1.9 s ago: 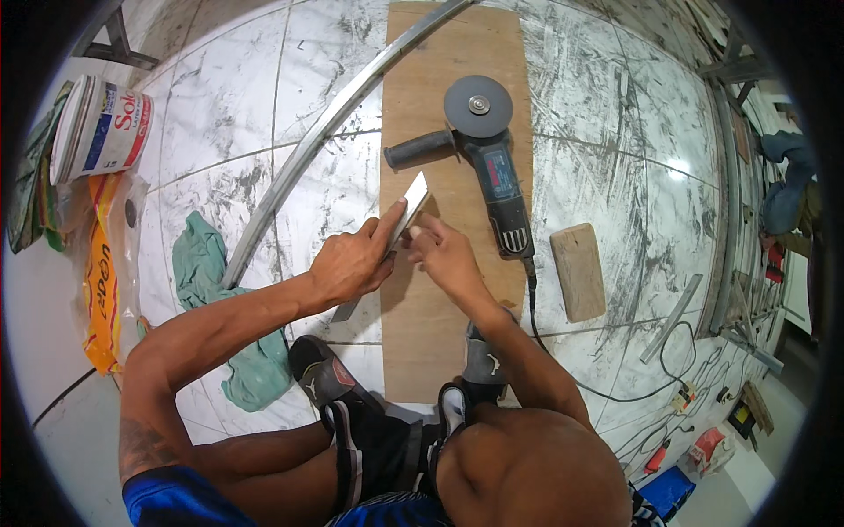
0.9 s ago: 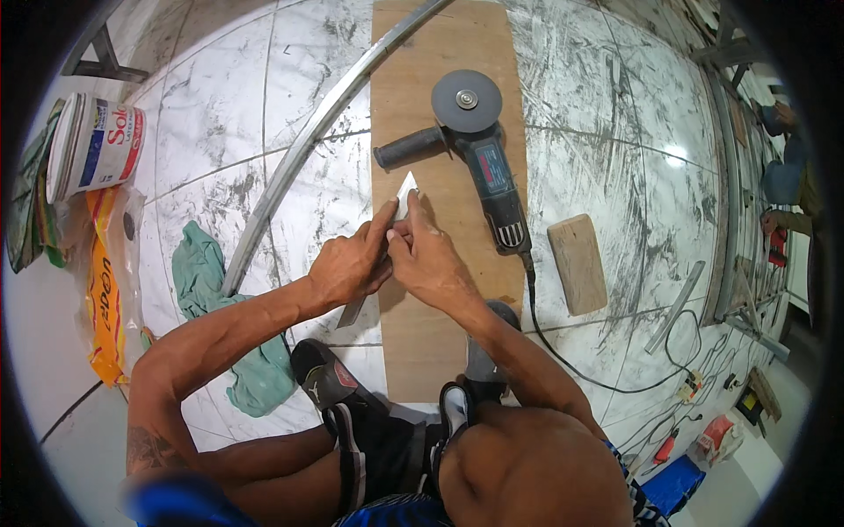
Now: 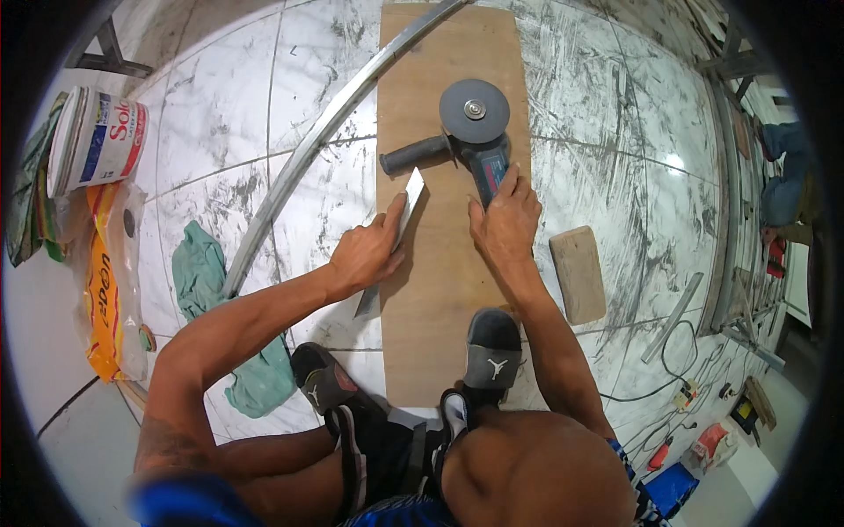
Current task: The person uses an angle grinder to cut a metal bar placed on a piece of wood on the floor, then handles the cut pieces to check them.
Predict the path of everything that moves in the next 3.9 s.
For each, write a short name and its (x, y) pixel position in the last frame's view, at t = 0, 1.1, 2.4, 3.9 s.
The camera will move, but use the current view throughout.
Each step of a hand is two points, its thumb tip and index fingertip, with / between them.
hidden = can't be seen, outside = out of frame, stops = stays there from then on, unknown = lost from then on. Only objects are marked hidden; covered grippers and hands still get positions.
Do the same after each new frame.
angle grinder: (488, 163) (579, 129) (433, 107) (442, 129)
short metal bar with angled ends: (392, 241) (445, 146) (445, 146) hidden
left hand: (399, 253)/(397, 192) (444, 126)/(437, 88) (406, 121)/(390, 87) (468, 135)/(436, 154)
right hand: (480, 200)/(518, 166) (570, 167)/(570, 162) (451, 168)/(475, 150) (473, 182)/(480, 162)

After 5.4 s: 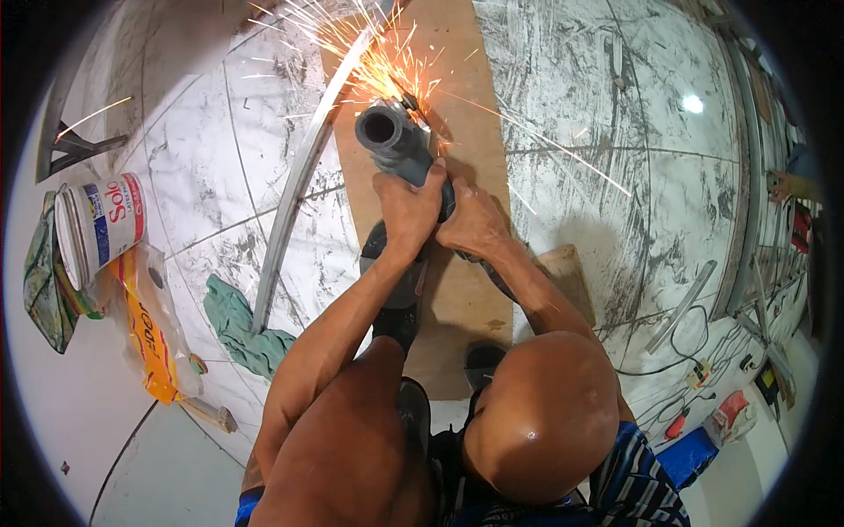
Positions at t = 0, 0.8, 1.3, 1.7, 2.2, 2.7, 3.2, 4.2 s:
right hand: (446, 217)/(450, 174) (451, 217)/(458, 191) (447, 218)/(451, 175) (451, 222)/(455, 179) (453, 220)/(454, 177) (450, 220)/(455, 181) (451, 222)/(456, 180) (455, 218)/(460, 188)

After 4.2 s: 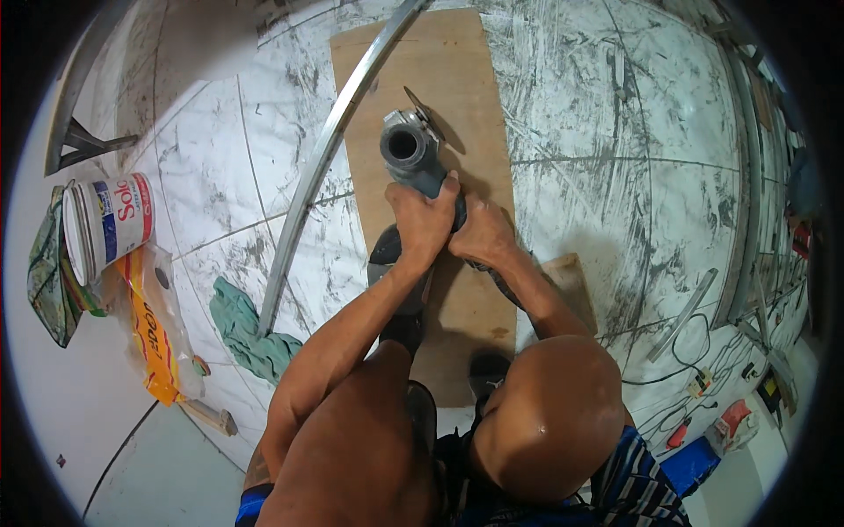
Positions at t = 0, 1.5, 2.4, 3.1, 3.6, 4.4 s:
angle grinder: (423, 173) (393, 174) (489, 121) (475, 124) (458, 135) (458, 135)
short metal bar with angled ends: hidden (428, 186) (415, 199) (356, 219) (371, 158) (781, 150)
left hand: (454, 178)/(422, 191) (423, 181)/(419, 184) (421, 227)/(400, 218) (350, 265)/(342, 244) (363, 222)/(360, 183) (444, 329)/(467, 272)
right hand: (461, 227)/(466, 198) (422, 242)/(445, 198) (484, 172)/(519, 152) (465, 167)/(505, 153) (445, 169)/(457, 160) (767, 148)/(759, 138)

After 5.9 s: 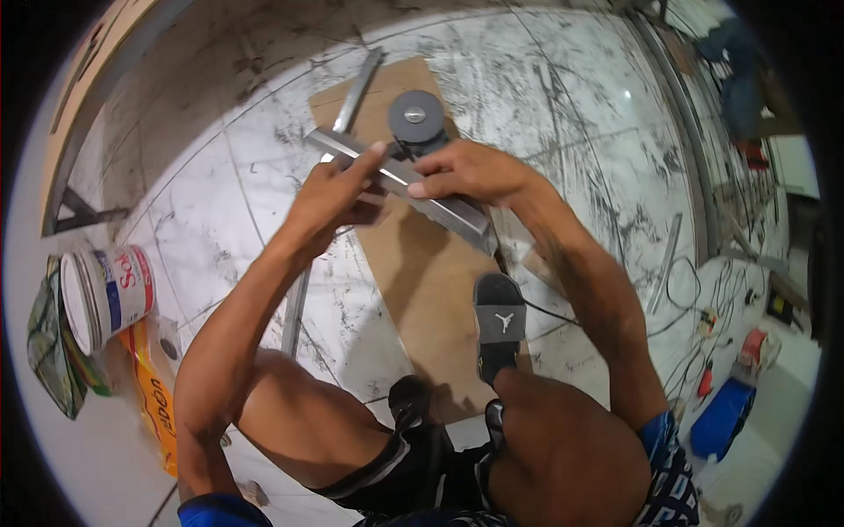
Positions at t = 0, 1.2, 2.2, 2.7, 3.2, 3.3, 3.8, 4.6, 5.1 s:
angle grinder: (430, 145) (430, 145) (430, 145) (439, 158) (447, 152) (454, 151) (534, 139) (565, 237) (554, 222)
short metal bar with angled ends: (400, 182) (383, 188) (374, 213) (372, 215) (371, 214) (375, 214) (393, 205) stops
left hand: (391, 154)/(380, 184) (382, 175)/(381, 182) (376, 229)/(375, 190) (370, 226)/(393, 197) (371, 216)/(388, 199) (374, 218)/(391, 201) (394, 210)/(409, 193) (422, 243)/(453, 209) (428, 245)/(451, 209)
right hand: (411, 191)/(409, 192) (379, 223)/(405, 191) (441, 241)/(458, 223) (456, 209)/(475, 180) (441, 186)/(468, 160) (447, 182)/(472, 163) (519, 171)/(535, 161) (554, 269)/(556, 245) (547, 256)/(544, 229)

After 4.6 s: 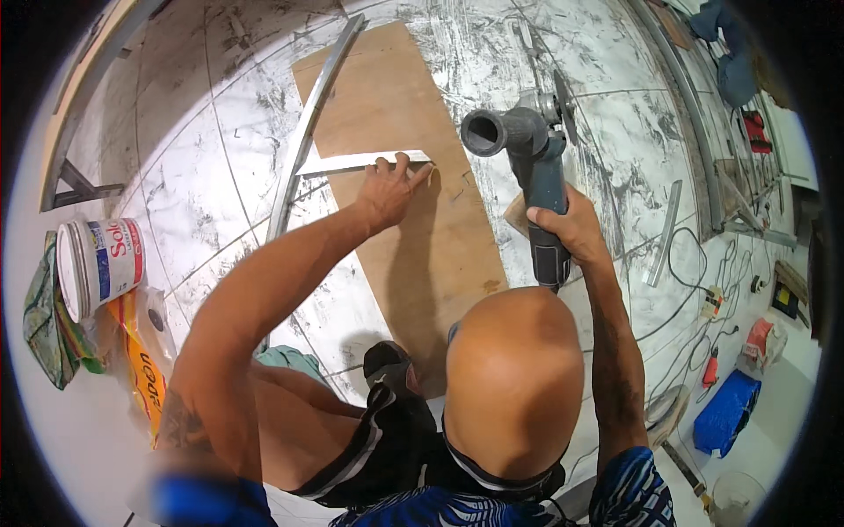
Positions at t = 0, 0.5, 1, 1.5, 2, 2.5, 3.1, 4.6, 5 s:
angle grinder: (541, 171) (529, 155) (512, 148) (514, 153) (530, 172) (529, 184) (526, 183) (544, 162) (532, 151)
short metal bar with angled ends: (364, 161) (364, 160) (367, 159) (360, 164) (362, 161) (367, 169) (365, 159) (371, 139) (373, 140)
left hand: (398, 199)/(429, 163) (404, 201)/(427, 164) (375, 168)/(371, 141) (376, 180)/(375, 153) (378, 169)/(386, 152) (376, 177)/(380, 164) (377, 167)/(382, 150) (407, 177)/(430, 148) (407, 177)/(432, 148)
right hand: (533, 211)/(536, 190) (523, 195)/(522, 173) (506, 189)/(500, 174) (516, 191)/(504, 177) (532, 210)/(521, 191) (524, 226)/(518, 199) (521, 223)/(516, 198) (536, 204)/(523, 190) (523, 196)/(513, 187)

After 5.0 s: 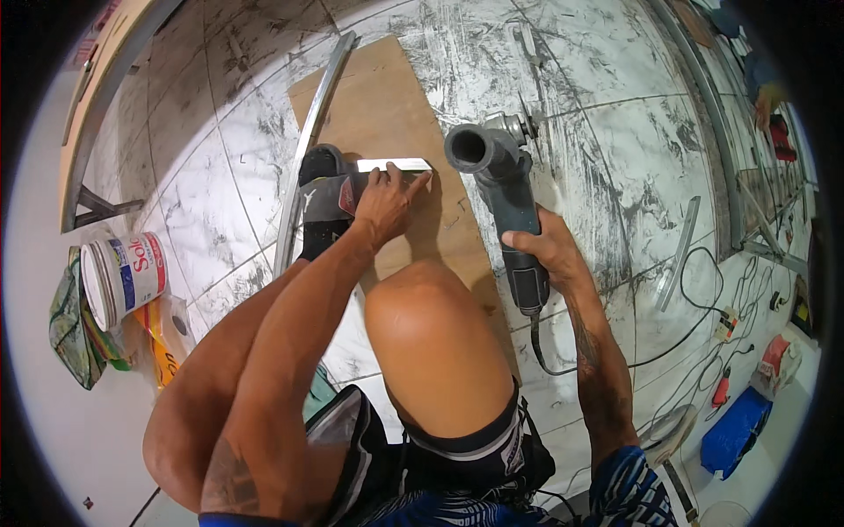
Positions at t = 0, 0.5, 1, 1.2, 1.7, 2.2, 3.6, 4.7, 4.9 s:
angle grinder: (509, 198) (490, 179) (481, 176) (472, 172) (388, 180) (411, 184) (415, 193) stops
left hand: (403, 201)/(428, 171) (410, 200)/(424, 170) (403, 197)/(417, 161) (418, 179)/(413, 165) (373, 187)/(374, 183) (390, 202)/(369, 170) (359, 184)/(360, 182) (361, 184)/(353, 181) (363, 182)/(353, 180)
right hand: (508, 236)/(503, 219) (490, 217)/(490, 207) (483, 212)/(484, 203) (470, 210)/(466, 200) (404, 228)/(422, 216) (424, 234)/(444, 218) (437, 232)/(453, 207) (438, 237)/(453, 209) (441, 241)/(453, 215)

